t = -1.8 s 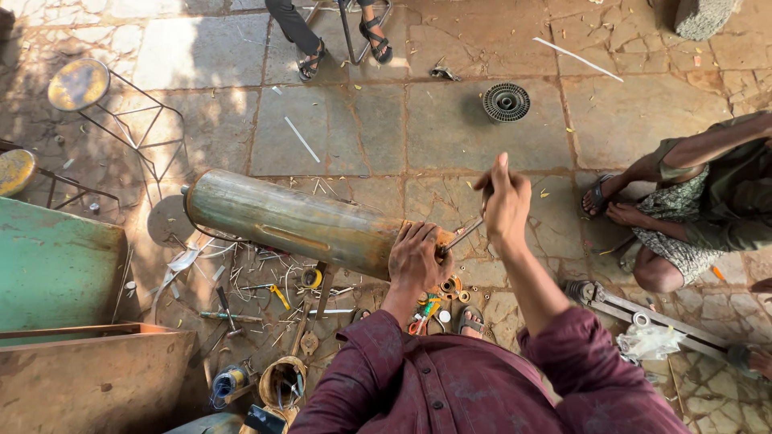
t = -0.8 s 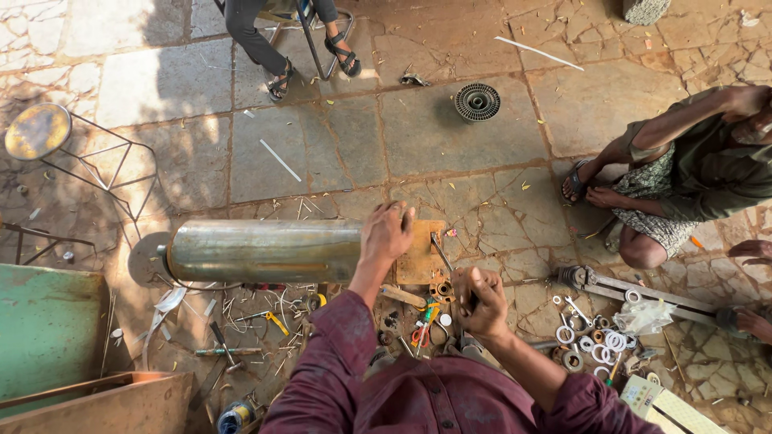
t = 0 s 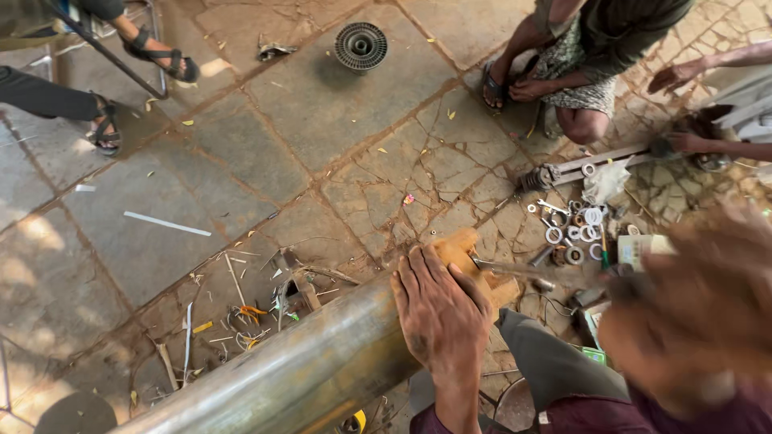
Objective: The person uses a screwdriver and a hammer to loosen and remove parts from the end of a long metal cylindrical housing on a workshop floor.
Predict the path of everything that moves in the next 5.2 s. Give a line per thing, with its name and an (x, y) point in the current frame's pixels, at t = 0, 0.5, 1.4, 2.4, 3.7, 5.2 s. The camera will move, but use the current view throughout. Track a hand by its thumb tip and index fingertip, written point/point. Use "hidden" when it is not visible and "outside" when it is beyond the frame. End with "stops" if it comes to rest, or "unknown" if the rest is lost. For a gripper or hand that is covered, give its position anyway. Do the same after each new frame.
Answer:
long rusty metal cylindrical housing: (316, 368) (326, 361) (355, 340) (333, 379) (338, 370) (356, 392)
long-handled steel wrench: (567, 276) (498, 189) (550, 261) (529, 223) (539, 275) (506, 212)
left hand: (450, 262)/(419, 245) (459, 256)/(438, 241) (457, 246)/(434, 228) (445, 258)/(428, 248) (436, 253)/(423, 250) (447, 266)/(435, 274)
right hand: (631, 180)/(628, 147) (526, 67)/(511, 122) (594, 254)/(576, 272) (569, 126)/(547, 172) (584, 256)/(584, 291) (507, 109)/(501, 153)

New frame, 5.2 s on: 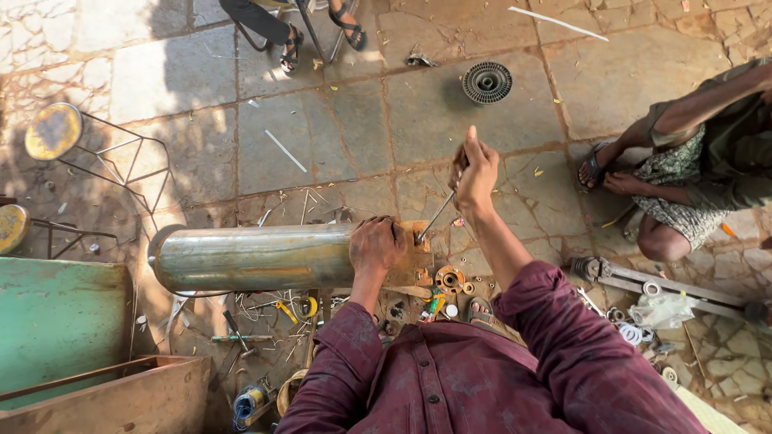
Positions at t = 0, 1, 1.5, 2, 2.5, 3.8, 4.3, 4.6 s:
long rusty metal cylindrical housing: (292, 257) (292, 255) (293, 258) (278, 265) (298, 271) (294, 268) (287, 268) (279, 271)
long-handled steel wrench: (446, 203) (432, 276) (430, 257) (421, 250) (460, 217) (430, 293) (417, 268) (407, 248)
left hand: (396, 225)/(389, 230) (399, 226)/(394, 228) (402, 225)/(397, 225) (397, 226)/(390, 209) (417, 241)/(409, 236) (398, 242)/(392, 250) (403, 240)/(399, 242) (403, 240)/(396, 229)
right hand: (476, 129)/(462, 160) (430, 305)/(453, 318) (443, 271)/(459, 299) (461, 297)/(466, 262) (458, 126)/(453, 159) (462, 282)/(459, 315) (455, 242)/(453, 281) (424, 276)/(431, 241)

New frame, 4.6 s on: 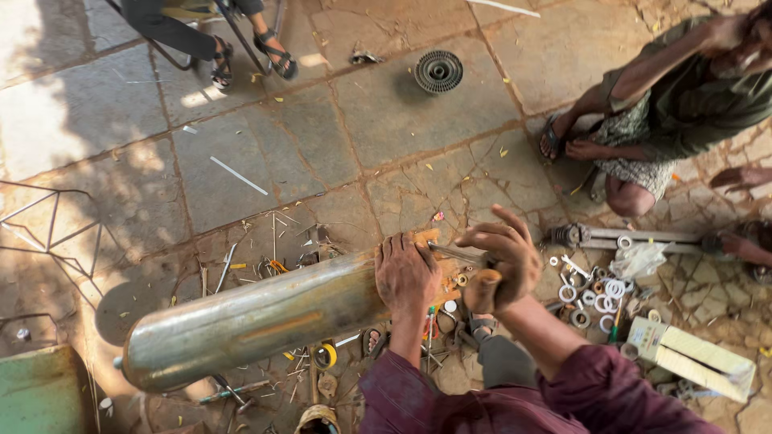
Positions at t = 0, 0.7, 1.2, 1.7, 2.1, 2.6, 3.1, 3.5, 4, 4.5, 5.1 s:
long rusty metal cylindrical housing: (289, 307) (294, 305) (294, 305) (312, 314) (307, 320) (290, 301) (304, 322) (310, 314) (305, 310) stops
long-handled steel wrench: (470, 257) (427, 176) (401, 180) (515, 299) (481, 316) (440, 212) (500, 280) (488, 303) (476, 311) (470, 242) (502, 294)
left hand: (422, 244)/(410, 234) (422, 322)/(441, 311) (417, 307)/(423, 303) (405, 254)/(398, 265) (403, 251)/(395, 260) (410, 254)/(402, 251) (411, 256)/(402, 255) (411, 254)/(403, 254) (410, 256)/(402, 256) (415, 252)/(406, 258) (408, 246)/(401, 252)
right hand: (504, 284)/(491, 244) (394, 120)/(408, 141) (388, 117)/(387, 143) (567, 281)/(564, 307) (496, 355)/(516, 348) (449, 113)/(429, 160) (556, 240)/(528, 258) (512, 298)/(518, 313) (492, 364)/(512, 357) (489, 168)/(471, 201) (547, 307)/(535, 324)

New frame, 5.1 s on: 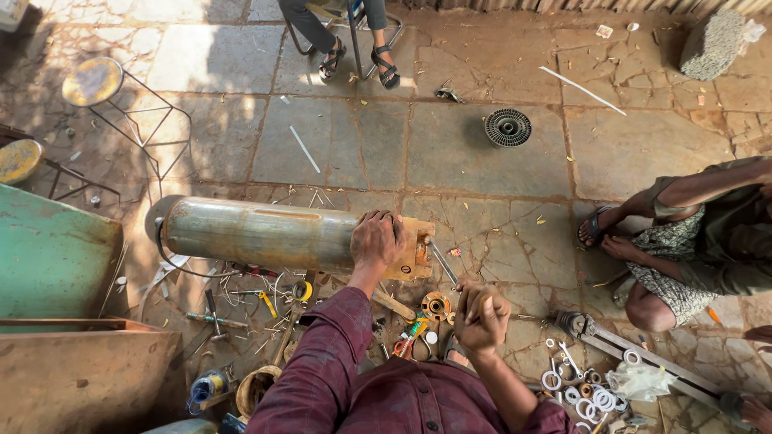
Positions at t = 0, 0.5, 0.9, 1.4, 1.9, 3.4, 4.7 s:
long-handled steel wrench: (452, 277) (426, 286) (432, 260) (458, 231) (434, 287) (464, 232) (428, 295)
right hand: (483, 300)/(471, 319) (435, 323)/(442, 339) (460, 219)/(459, 205) (528, 181)/(496, 199) (435, 302)/(456, 329) (517, 156)/(488, 180) (429, 348)/(445, 355)

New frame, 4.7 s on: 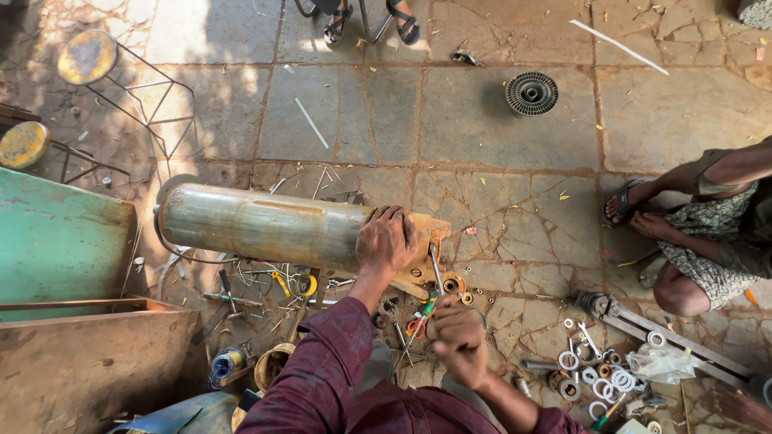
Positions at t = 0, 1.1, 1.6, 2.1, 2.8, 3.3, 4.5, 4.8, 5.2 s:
long-handled steel wrench: (440, 287) (464, 231) (470, 273) (450, 277) (466, 203) (462, 172) (448, 271) (447, 278) (449, 227)
left hand: (408, 215)/(406, 216) (415, 207)/(406, 224) (413, 206)/(404, 217) (417, 209)/(407, 219) (432, 227)/(425, 228) (424, 227)/(418, 217) (438, 258)/(416, 215) (440, 265)/(416, 220) (438, 256)/(417, 218)
right hand: (441, 343)/(458, 349) (519, 160)/(488, 198) (536, 284)/(508, 303) (451, 303)/(470, 320) (512, 120)/(504, 164) (473, 110)/(478, 123) (466, 230)/(465, 263) (463, 266)/(469, 292) (460, 160)/(462, 182)

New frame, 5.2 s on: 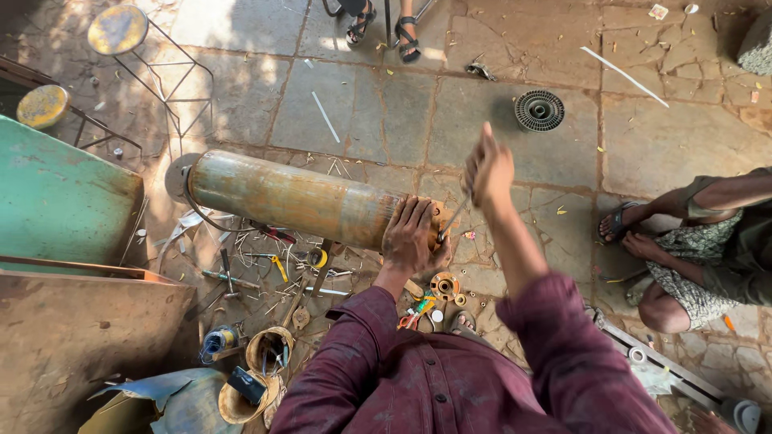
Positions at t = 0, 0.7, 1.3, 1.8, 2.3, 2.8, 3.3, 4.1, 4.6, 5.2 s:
long rusty metal cylindrical housing: (316, 206) (320, 205) (321, 209) (326, 193) (315, 215) (322, 197) (318, 205) (324, 192) (316, 216) (329, 209)
long-handled steel wrench: (463, 205) (461, 219) (453, 283) (479, 180) (450, 294) (454, 249) (481, 232) (468, 233) (477, 250) (467, 271)
right hand: (481, 145)/(480, 166) (477, 152)/(473, 189) (440, 317)/(458, 326) (492, 113)/(479, 130) (454, 321)/(448, 322) (477, 271)/(471, 259) (541, 200)/(503, 219) (493, 259)/(492, 242) (523, 221)/(493, 242) (477, 319)/(487, 320)

